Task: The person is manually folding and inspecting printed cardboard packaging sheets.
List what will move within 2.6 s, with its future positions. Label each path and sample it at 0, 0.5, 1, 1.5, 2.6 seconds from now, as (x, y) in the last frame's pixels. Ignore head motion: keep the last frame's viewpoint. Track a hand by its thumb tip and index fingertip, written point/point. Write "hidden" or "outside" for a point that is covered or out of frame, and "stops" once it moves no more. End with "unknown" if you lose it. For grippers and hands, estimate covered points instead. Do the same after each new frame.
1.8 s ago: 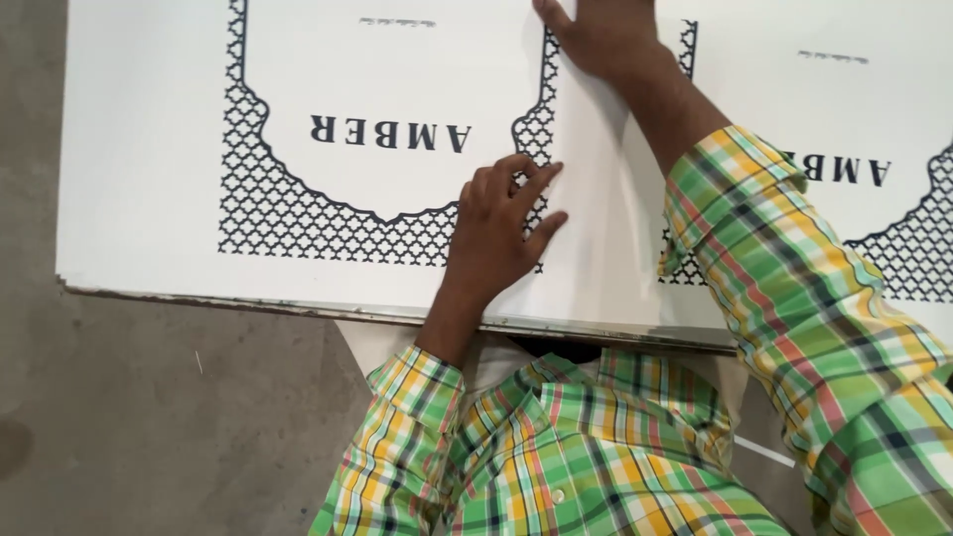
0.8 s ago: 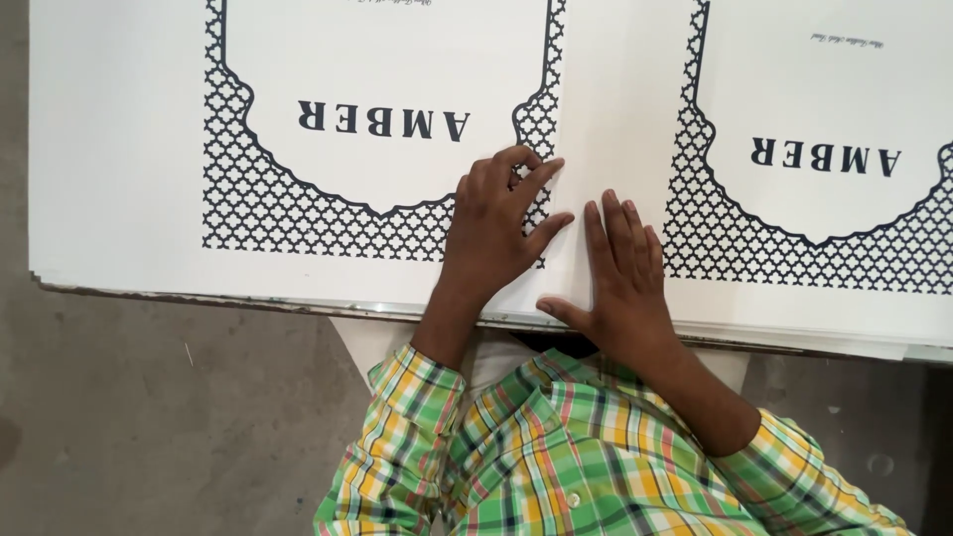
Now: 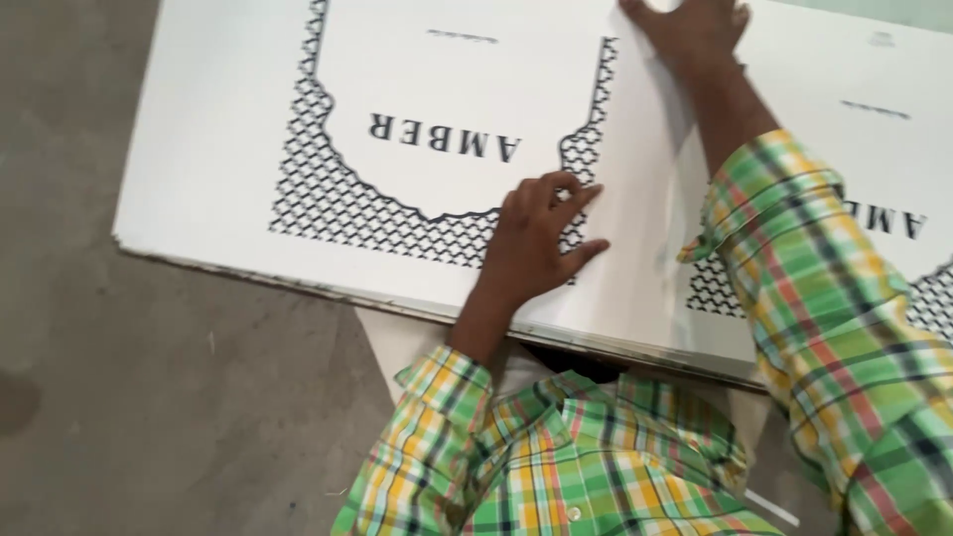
white AMBER printed sheet: (395, 97) (394, 113) (409, 114) stops
left hand: (603, 248)/(596, 188) (572, 215)/(574, 176) (576, 319)/(577, 264) (554, 306)/(551, 296) (555, 311)/(552, 297)
right hand: (618, 10)/outside (558, 302)/(602, 212) (559, 360)/(597, 255) (631, 5)/(641, 3) (564, 138)/(562, 126)

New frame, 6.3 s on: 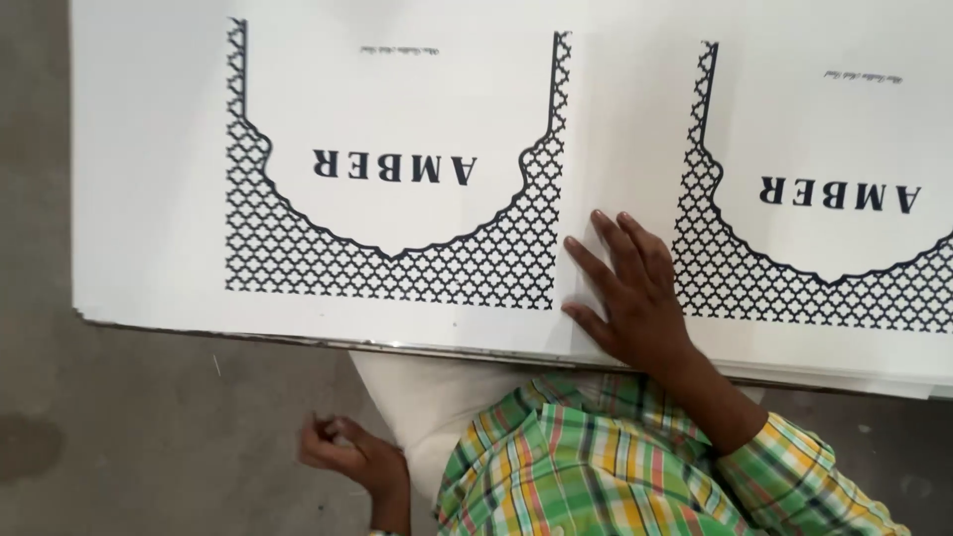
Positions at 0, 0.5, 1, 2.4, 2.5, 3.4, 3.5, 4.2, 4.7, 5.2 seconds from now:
white AMBER printed sheet: hidden outside outside (306, 160) (305, 160) (317, 157) (315, 162) (306, 179) (304, 189) (304, 189)
left hand: (338, 416)/(316, 414) (463, 328)/(458, 310) (446, 308)/(446, 293) (531, 285)/(514, 222) (529, 290)/(522, 232) (529, 290)/(527, 239) (533, 290)/(530, 239) (537, 296)/(526, 241) (511, 340)/(486, 296) (524, 347)/(491, 290)
right hand: (565, 303)/(570, 243) outside outside (698, 342)/(686, 322) (696, 343)/(687, 321) (655, 409)/(655, 474) (618, 397)/(619, 414) (539, 361)/(544, 288) (537, 365)/(544, 290) (541, 343)/(541, 287)

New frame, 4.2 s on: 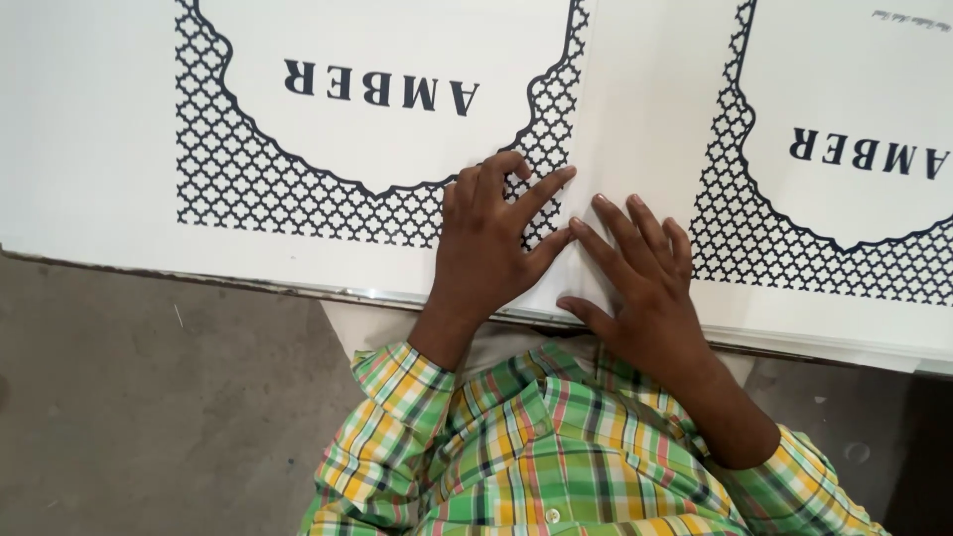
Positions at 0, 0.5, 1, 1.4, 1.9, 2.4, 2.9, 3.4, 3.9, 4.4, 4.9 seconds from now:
white AMBER printed sheet: (320, 74) (314, 89) (318, 87) (320, 75) (316, 23) (319, 39) (315, 34) (318, 32) (317, 19) stops
left hand: (570, 233)/(568, 170) (537, 279)/(514, 230) (550, 287)/(522, 224) (554, 283)/(524, 220) (548, 267)/(556, 213) (555, 264)/(552, 217) (550, 256)/(550, 212) (547, 253)/(547, 210) (529, 253)/(529, 201) (563, 270)/(538, 196) (557, 273)/(559, 221)
right hand: (561, 303)/(576, 225) (557, 308)/(574, 228) (565, 284)/(573, 224) (567, 278)/(578, 222) (575, 177)/(597, 85) outside outside outside (580, 252)/(558, 185) (589, 219)/(607, 160) outside

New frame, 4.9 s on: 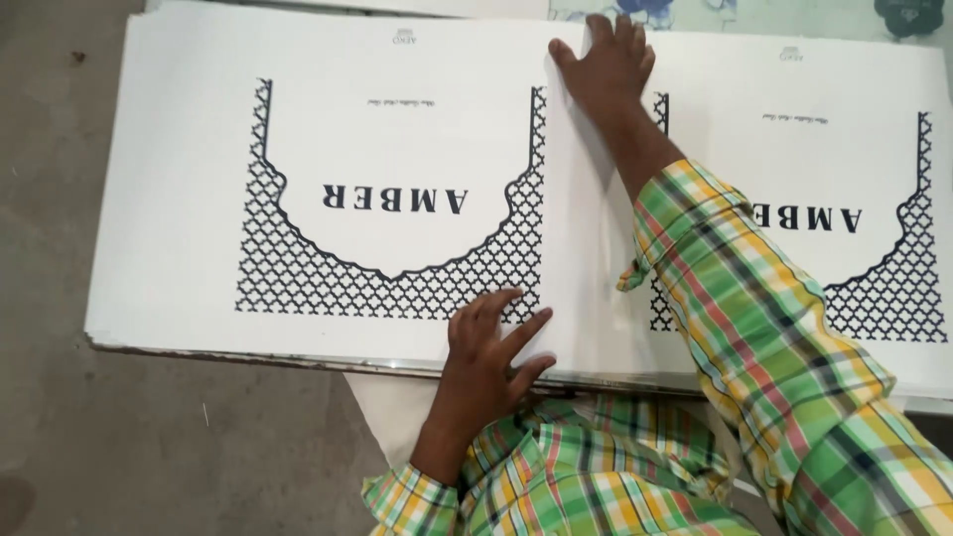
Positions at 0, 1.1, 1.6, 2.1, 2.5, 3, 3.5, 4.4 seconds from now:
white AMBER printed sheet: (432, 7) outside (338, 19) (370, 141) (375, 147) (385, 127) (371, 107) (374, 106)
left hand: (549, 359)/(545, 312) (464, 308)/(461, 305) (454, 314)/(439, 295) (445, 310)/(441, 287) (423, 314)/(422, 290) (527, 297)/(536, 274) (515, 289)/(526, 264) (518, 284)/(522, 275)
right hand: (553, 55)/(592, 21) outside (471, 212)/(437, 169) (548, 253)/(564, 206) (569, 261)/(584, 211) (557, 229)/(575, 165) (529, 44)/outside (538, 277)/(555, 216)

